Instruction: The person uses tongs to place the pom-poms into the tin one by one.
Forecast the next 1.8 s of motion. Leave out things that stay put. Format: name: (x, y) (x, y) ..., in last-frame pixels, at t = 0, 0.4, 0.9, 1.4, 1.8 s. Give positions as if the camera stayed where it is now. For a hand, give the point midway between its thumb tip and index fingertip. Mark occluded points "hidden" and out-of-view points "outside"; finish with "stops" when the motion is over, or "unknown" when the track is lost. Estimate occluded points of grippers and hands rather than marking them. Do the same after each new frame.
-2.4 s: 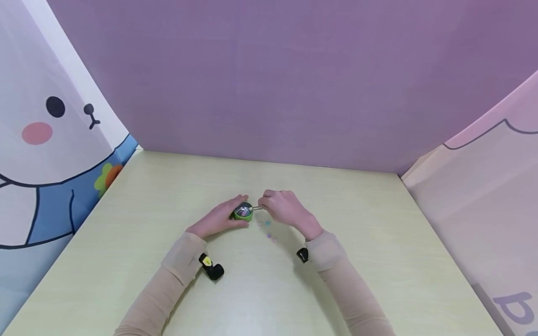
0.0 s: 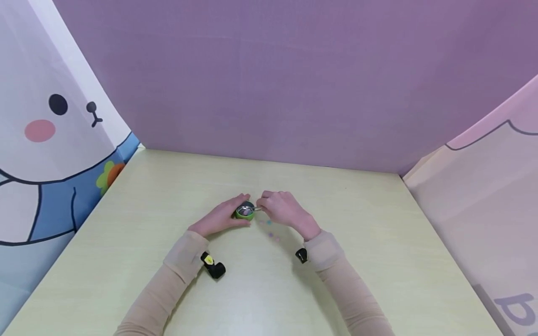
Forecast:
small metal tongs: (256, 209) (260, 208) (267, 209) (273, 211) hidden
right hand: (258, 208) (263, 207) (271, 208) (277, 211) unknown

